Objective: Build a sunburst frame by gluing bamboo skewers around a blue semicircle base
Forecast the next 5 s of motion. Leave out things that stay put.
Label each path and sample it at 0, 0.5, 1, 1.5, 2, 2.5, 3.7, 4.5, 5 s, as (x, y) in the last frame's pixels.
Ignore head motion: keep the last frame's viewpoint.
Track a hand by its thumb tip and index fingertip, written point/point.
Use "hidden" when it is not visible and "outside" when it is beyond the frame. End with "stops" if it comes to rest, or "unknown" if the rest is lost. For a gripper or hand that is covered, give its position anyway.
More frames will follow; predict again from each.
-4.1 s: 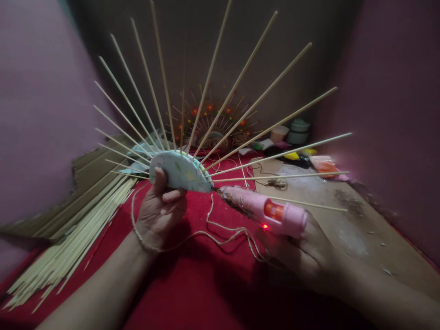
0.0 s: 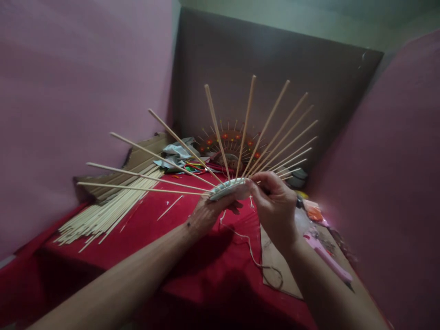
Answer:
blue semicircle base with radiating skewers: (230, 190) (233, 193) (236, 192) (232, 190) (231, 190) (223, 185) (226, 182) (199, 175) (202, 179)
length of twine: (251, 249) (253, 252) (254, 255) (252, 252) (252, 251) (253, 257) hidden (234, 230) (241, 276)
left hand: (238, 195)/(243, 192) (240, 199)/(245, 195) (235, 197)/(245, 194) (228, 192)/(232, 189) (230, 193)/(231, 189) (220, 189)/(226, 187) (208, 179)/(211, 174) (221, 184)/(217, 178) (212, 184)/(218, 176)
right hand: (250, 182)/(249, 184) (253, 184)/(256, 189) (257, 184)/(261, 191) (250, 188)/(253, 195) (249, 187)/(252, 195) (239, 185)/(240, 194) unknown

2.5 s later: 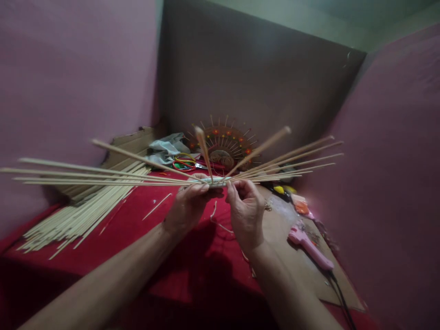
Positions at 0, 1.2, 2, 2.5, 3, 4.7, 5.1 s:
blue semicircle base with radiating skewers: (212, 182) (215, 179) (187, 172) (191, 176) (194, 176) (250, 190) (255, 190)
length of twine: (242, 254) hidden (223, 227) (230, 273) (230, 276) (252, 272) (252, 269)
short bamboo stick: (157, 206) (157, 206) (157, 206) (157, 206) (157, 206) (194, 210) (236, 202)
left hand: (209, 186)/(215, 184) (197, 176)/(200, 171) (211, 182)/(206, 175) (202, 182)/(208, 173) (206, 180)/(210, 174) (195, 222)/(197, 218) (233, 212)/(236, 205)

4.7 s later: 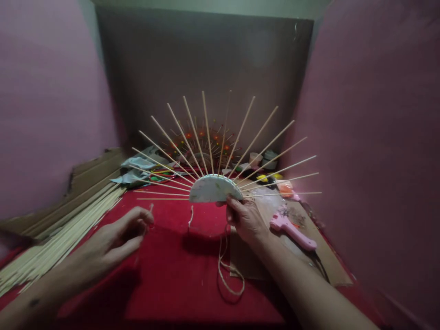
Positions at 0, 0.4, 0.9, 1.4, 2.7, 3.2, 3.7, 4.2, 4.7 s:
blue semicircle base with radiating skewers: (216, 189) (220, 188) (224, 186) (225, 188) (226, 189) (227, 189) (226, 190) (230, 185) (230, 187)
length of twine: (222, 275) (220, 272) (217, 265) stops
short bamboo stick: (146, 226) (166, 211) (155, 151) (163, 173) (161, 180) (170, 179) (173, 179) (163, 185) (172, 186)
left hand: (151, 238)/(155, 233) (170, 222)/(172, 213) (170, 144)/(183, 155) (184, 174)/(191, 180) (182, 179)/(192, 183) (188, 179)/(196, 185) (191, 178)/(197, 187) (182, 181)/(191, 188) (190, 183)/(196, 191)
right hand: (227, 196)/(221, 204) (237, 190)/(232, 195) (237, 195)/(235, 196) (237, 196)/(236, 195) (238, 196)/(235, 195) (237, 196)/(235, 197) (236, 197)/(235, 197) (242, 193)/(238, 193) (240, 194)/(238, 195)

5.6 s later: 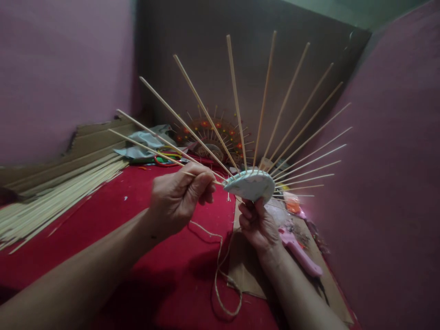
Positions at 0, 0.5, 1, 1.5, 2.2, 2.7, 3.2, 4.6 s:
blue semicircle base with radiating skewers: (250, 185) (248, 186) (246, 187) (244, 187) (238, 193) (237, 190) (236, 194) (242, 183)
short bamboo stick: (203, 179) (206, 177) (204, 178) (192, 179) (193, 178) (177, 167) (197, 186) hidden
left hand: (209, 177)/(217, 185) (211, 174)/(217, 185) (210, 175)/(216, 185) (198, 171)/(209, 180) (204, 176)/(217, 183) (194, 167)/(207, 176) (209, 186)/(225, 187) unknown
right hand: (260, 199)/(252, 197) (258, 199)/(251, 198) (258, 200)/(251, 199) (258, 199)/(249, 197) (248, 203)/(245, 205) (249, 200)/(247, 204) (243, 203)/(246, 209) (251, 196)/(249, 198)

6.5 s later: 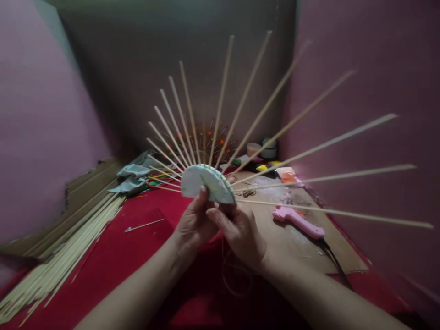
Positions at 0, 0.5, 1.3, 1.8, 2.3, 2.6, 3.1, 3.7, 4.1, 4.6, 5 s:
blue semicircle base with radiating skewers: (208, 184) (236, 169) (224, 184) (226, 192) (226, 196) (229, 196) (224, 195) stops
length of twine: (225, 270) (218, 260) (220, 251) (223, 255) stops
short bamboo stick: (145, 225) (145, 225) (149, 188) (189, 181) (200, 187) (210, 190) (188, 196) (195, 207) (203, 211) (199, 227) (209, 224)
left hand: (209, 181)/(220, 179) (192, 209)/(195, 210) (152, 192)/(152, 191) (204, 190)/(207, 188) (210, 197)/(215, 195) (215, 197)/(220, 197) (207, 209)/(210, 201) (211, 214)/(217, 212) (217, 221)/(225, 214) (213, 228)/(225, 226) (221, 230)/(233, 225)
right hand: (211, 206)/(209, 211) (240, 178)/(239, 195) (227, 194)/(223, 199) (224, 204)/(216, 197) (224, 205)/(218, 195) (226, 206)/(219, 193) (223, 206)/(215, 192) (224, 206)/(217, 196) (224, 209)/(217, 199) (227, 205)/(218, 199) (228, 208)/(220, 200)

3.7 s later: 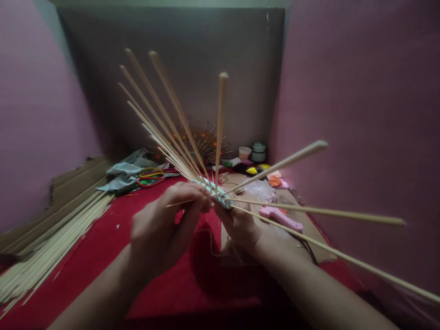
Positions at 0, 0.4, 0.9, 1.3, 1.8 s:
short bamboo stick: (186, 202) (194, 205) (189, 221) (199, 218) (204, 229)
left hand: (200, 206)/(206, 203) (205, 212)/(213, 205) (202, 219)/(212, 215) (209, 221)/(219, 214) (226, 228)/(233, 214)

